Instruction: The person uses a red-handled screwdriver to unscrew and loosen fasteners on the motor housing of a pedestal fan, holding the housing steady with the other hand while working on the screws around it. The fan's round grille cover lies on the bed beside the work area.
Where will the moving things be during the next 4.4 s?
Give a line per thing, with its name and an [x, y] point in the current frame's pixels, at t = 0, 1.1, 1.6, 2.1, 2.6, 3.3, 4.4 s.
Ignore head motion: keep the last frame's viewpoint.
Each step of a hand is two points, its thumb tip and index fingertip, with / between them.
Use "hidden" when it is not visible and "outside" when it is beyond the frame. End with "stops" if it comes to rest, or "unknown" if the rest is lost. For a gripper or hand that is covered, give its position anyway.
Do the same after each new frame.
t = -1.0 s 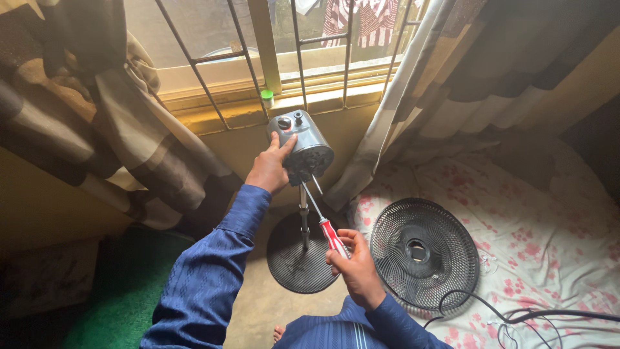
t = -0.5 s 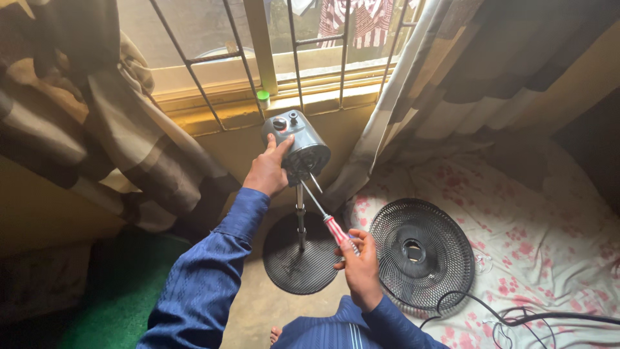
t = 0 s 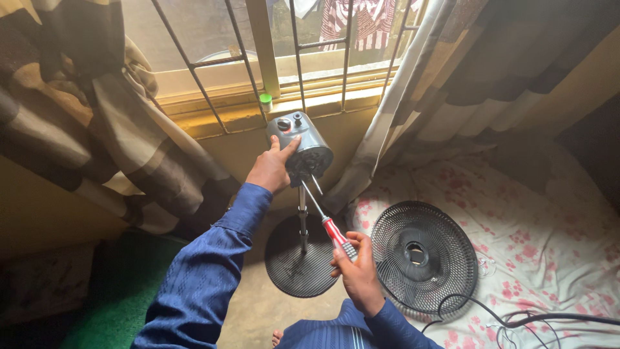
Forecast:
left hand: [281, 170]/[300, 136] [281, 168]/[298, 137] [281, 169]/[298, 137] [283, 169]/[300, 138] [291, 170]/[298, 138] [298, 162]/[303, 134] [298, 162]/[303, 134]
right hand: [337, 250]/[348, 234] [343, 245]/[345, 235] [342, 249]/[350, 235] [353, 240]/[351, 234] [351, 243]/[351, 232] [342, 250]/[353, 229] [338, 250]/[347, 236]

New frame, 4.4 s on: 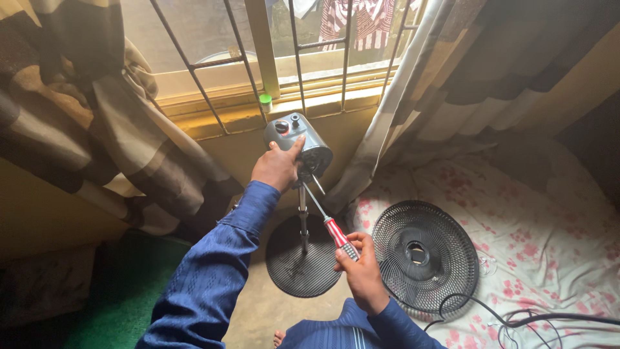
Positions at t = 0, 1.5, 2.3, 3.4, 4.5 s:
right hand: [339, 250]/[348, 236] [343, 249]/[351, 231] [347, 242]/[352, 231] [351, 240]/[346, 232] [334, 246]/[347, 231]

